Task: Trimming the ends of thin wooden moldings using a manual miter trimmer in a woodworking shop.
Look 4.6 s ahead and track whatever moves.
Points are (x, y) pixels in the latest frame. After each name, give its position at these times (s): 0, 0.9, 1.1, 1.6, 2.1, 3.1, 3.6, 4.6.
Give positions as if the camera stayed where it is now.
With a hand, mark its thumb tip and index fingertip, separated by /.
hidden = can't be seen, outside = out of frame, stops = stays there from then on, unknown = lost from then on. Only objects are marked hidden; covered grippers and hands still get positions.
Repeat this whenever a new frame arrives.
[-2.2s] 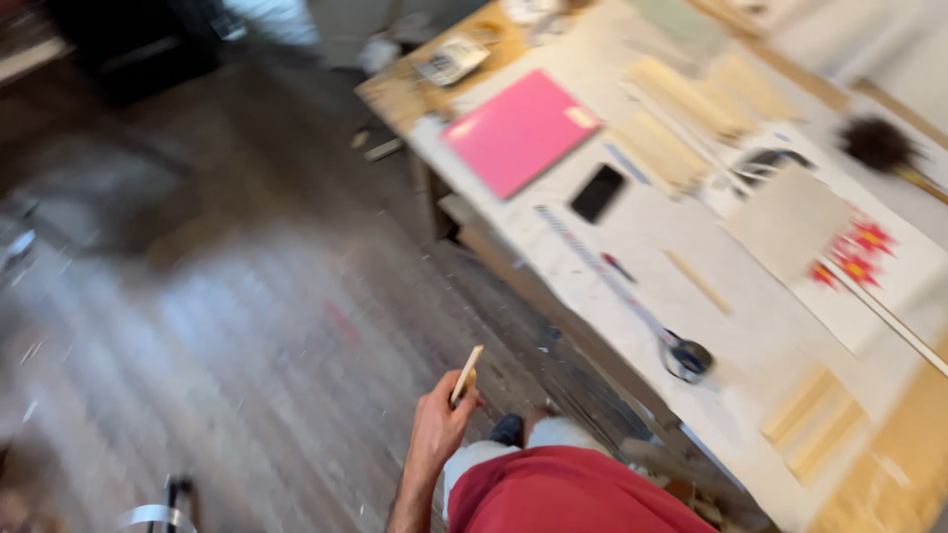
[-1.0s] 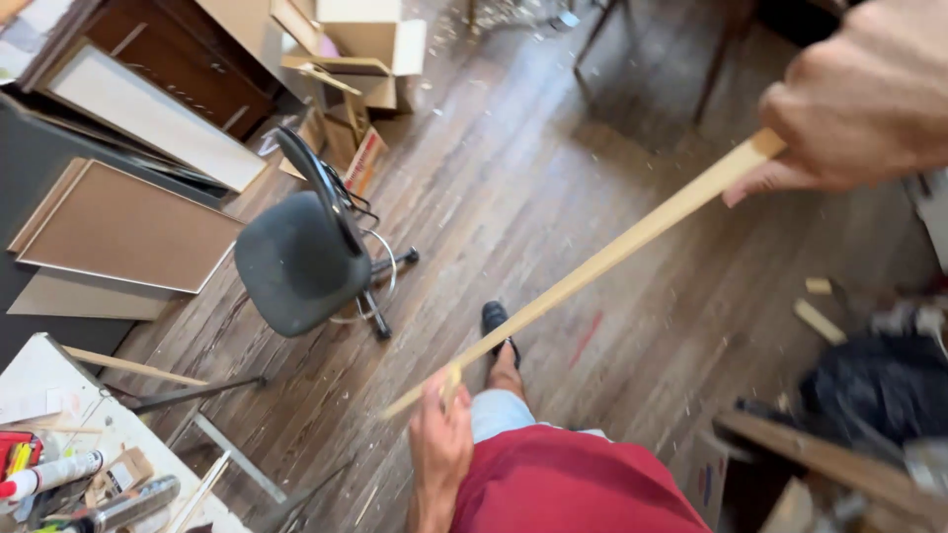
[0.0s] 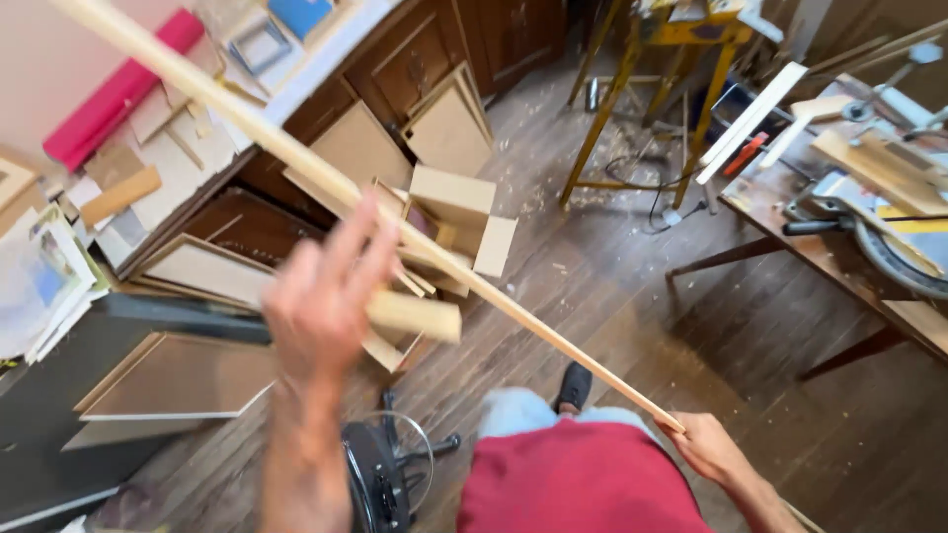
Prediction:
long thin wooden molding: (400, 234) (469, 45) (471, 50) (532, 24) (645, 24) (697, 66) (621, 96) (639, 24)
short wooden molding pieces: (403, 312) outside outside outside outside outside outside outside
left hand: (400, 247)/(396, 220) outside outside outside outside outside outside outside
right hand: (658, 422)/(675, 442) (628, 278)/(623, 279) (633, 272)/(630, 277) (631, 173)/(641, 193) (650, 72)/(646, 100) outside/(655, 32) outside/(603, 3) outside

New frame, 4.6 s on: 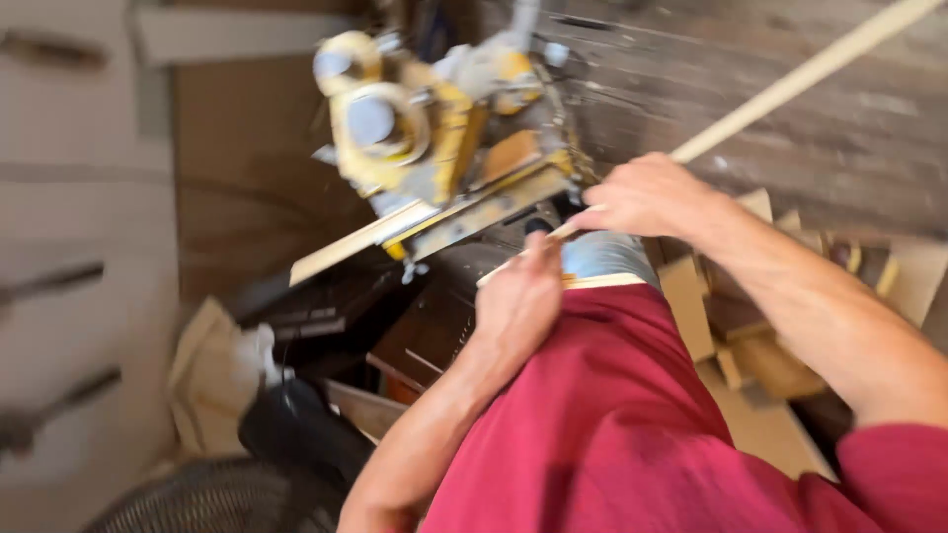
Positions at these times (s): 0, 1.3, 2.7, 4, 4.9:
long thin wooden molding: (704, 142) (617, 46) (663, 2) (645, 20) (629, 218)
short wooden molding pieces: (590, 281) (582, 145) (570, 133) (583, 147) (504, 297)
left hand: (542, 272)/(548, 255) (541, 154)/(543, 150) (529, 154)/(523, 152) (545, 165)/(547, 156) (463, 297)/(463, 303)
right hand: (569, 224)/(611, 217) (547, 82)/(573, 90) (520, 104)/(569, 106) (535, 103)/(562, 103) (504, 267)/(528, 262)

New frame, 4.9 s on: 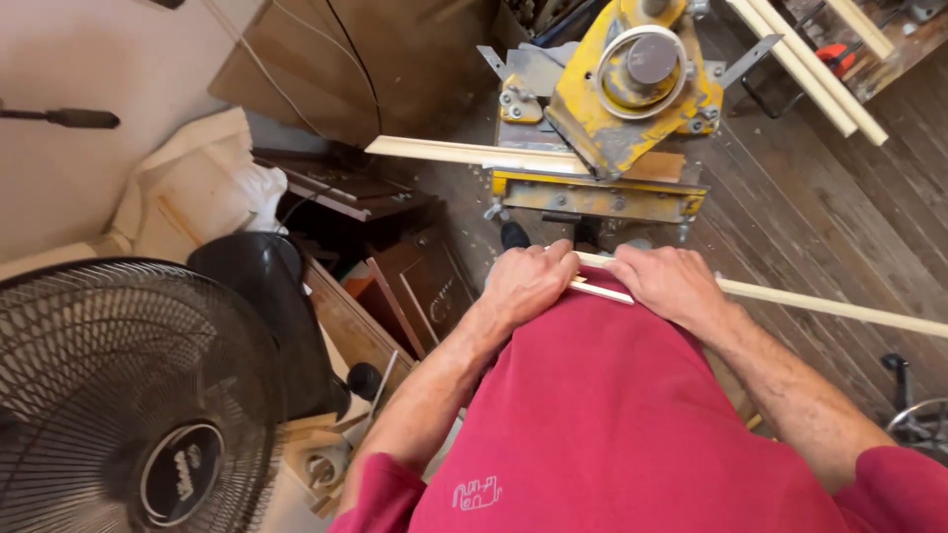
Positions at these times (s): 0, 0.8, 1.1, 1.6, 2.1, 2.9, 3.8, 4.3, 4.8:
long thin wooden molding: (763, 293) (677, 187) (670, 181) (672, 184) stops
short wooden molding pieces: (592, 289) (478, 170) (510, 170) (570, 218) (563, 201) (628, 204) (569, 192) stops
left hand: (559, 267)/(557, 272) (478, 183)/(486, 188) (504, 189)/(509, 206) (548, 214)/(548, 217) (540, 200)/(552, 187) (599, 206)/(620, 197) (526, 168)/(527, 165) (502, 165)/(510, 170) (501, 169)/(511, 171)
right hand: (613, 265)/(629, 274) (705, 195)/(710, 191) (701, 191)/(706, 190) (698, 187)/(706, 187) (703, 188)/(711, 191) (701, 191)/(707, 192) (692, 185)/(705, 198) (706, 190)/(714, 200) (721, 188)/(732, 188)

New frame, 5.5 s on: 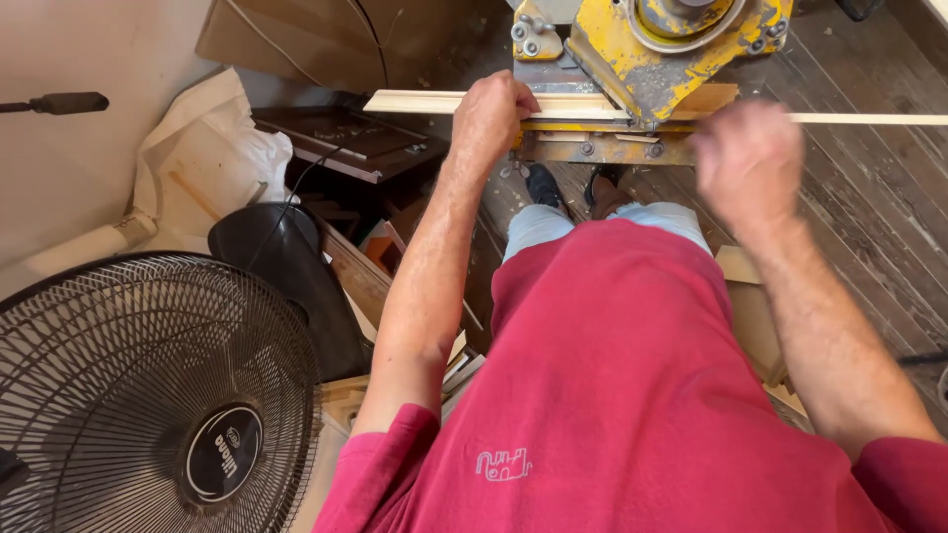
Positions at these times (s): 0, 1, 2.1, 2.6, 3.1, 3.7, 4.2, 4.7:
long thin wooden molding: (726, 117) (713, 117) (737, 119) (748, 114) (749, 117) (755, 115) (753, 117) (719, 108)
left hand: (520, 112)/(531, 115) (497, 112)/(494, 112) (498, 112)/(493, 115) (516, 106)/(514, 103) (524, 112)/(538, 117) (551, 117)/(552, 115) (549, 117)/(556, 112) (543, 111)/(558, 105)
right hand: (699, 134)/(707, 128) (554, 146)/(547, 107) (553, 153)/(553, 109) (557, 151)/(552, 114) (588, 197)/(586, 177) (778, 118)/(779, 121) (777, 118)/(775, 121) (568, 165)/(569, 149)

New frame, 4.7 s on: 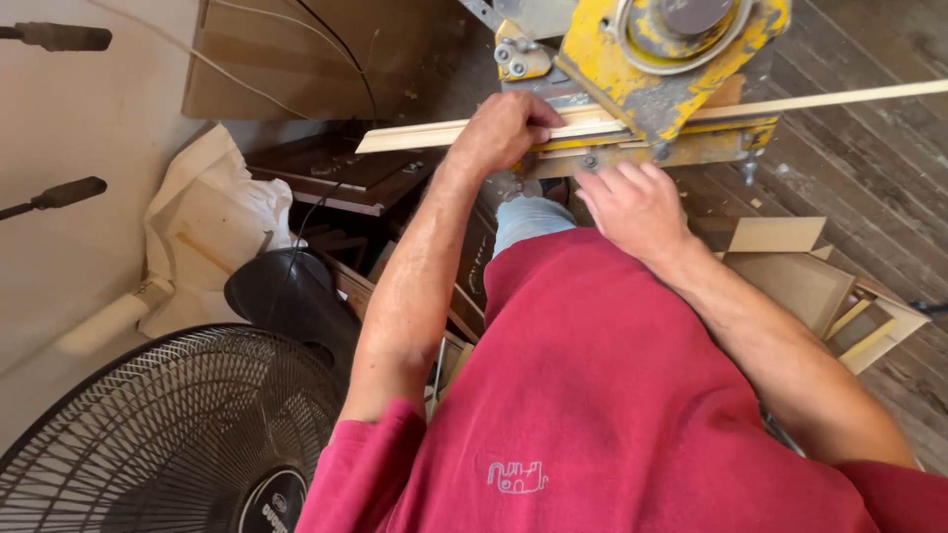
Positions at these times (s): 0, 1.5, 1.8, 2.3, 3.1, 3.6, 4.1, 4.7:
long thin wooden molding: (733, 110) (728, 110) (735, 107) (750, 105) (761, 107) (771, 106) (780, 106) (794, 104)
short wooden molding pieces: (595, 150) (595, 150) (595, 150) (595, 150) (643, 149) (717, 111) (700, 116) (702, 117)
right hand: (580, 189)/(579, 174) (570, 136)/(572, 128) (581, 202)/(579, 176) (660, 184)/(668, 162) (635, 148)/(649, 156) (753, 81)/(736, 84) (709, 119)/(725, 98) (728, 91)/(723, 97)

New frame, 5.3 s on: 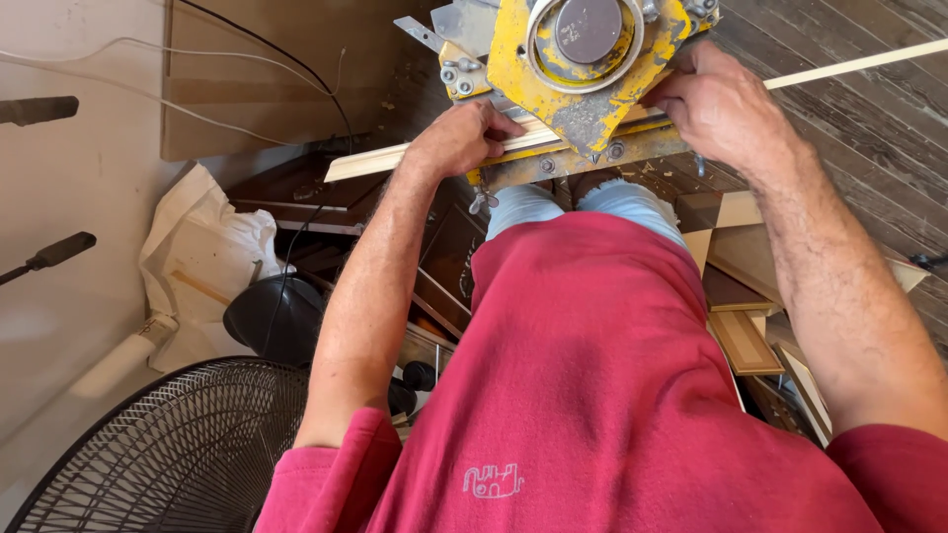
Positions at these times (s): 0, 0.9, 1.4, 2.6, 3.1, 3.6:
right hand: (670, 97)/(658, 98) (639, 129)/(646, 108) (623, 142)/(636, 110) (620, 133)/(648, 107) (622, 134)/(645, 105) (622, 135)/(640, 102)

